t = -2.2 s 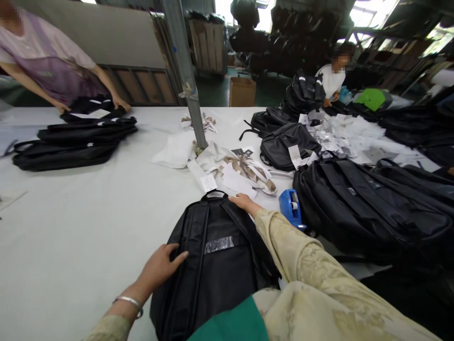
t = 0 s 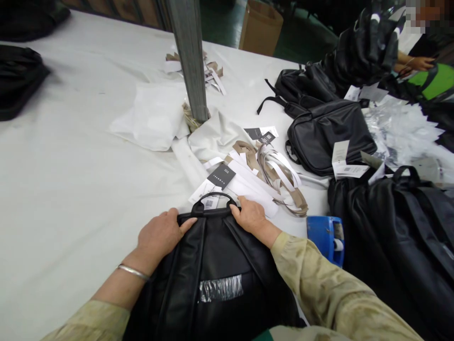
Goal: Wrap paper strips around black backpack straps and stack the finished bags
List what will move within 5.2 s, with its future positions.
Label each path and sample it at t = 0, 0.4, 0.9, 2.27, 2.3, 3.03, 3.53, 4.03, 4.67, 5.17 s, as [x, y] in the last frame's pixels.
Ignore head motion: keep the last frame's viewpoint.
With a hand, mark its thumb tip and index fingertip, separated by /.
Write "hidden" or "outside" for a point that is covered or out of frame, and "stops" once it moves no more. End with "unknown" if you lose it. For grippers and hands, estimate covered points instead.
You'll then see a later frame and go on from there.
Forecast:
black backpack with taped patch: [213, 294] [213, 295] [207, 320] outside outside outside hidden outside outside outside
left hand: [194, 218]/[177, 220] [196, 248]/[186, 228] outside/[222, 333] outside outside outside unknown
right hand: [232, 206]/[239, 199] [224, 247]/[225, 218] [239, 321]/[238, 281] outside outside outside outside outside outside outside

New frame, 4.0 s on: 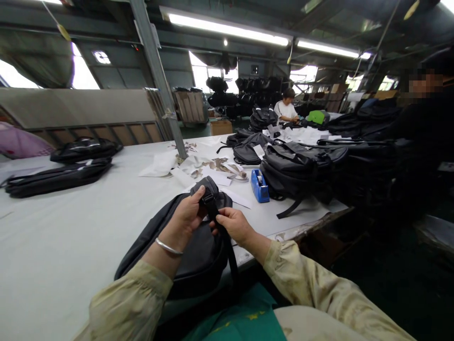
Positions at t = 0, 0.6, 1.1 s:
right hand: [213, 216]/[213, 218] [210, 209]/[211, 210] [208, 207]/[206, 208]

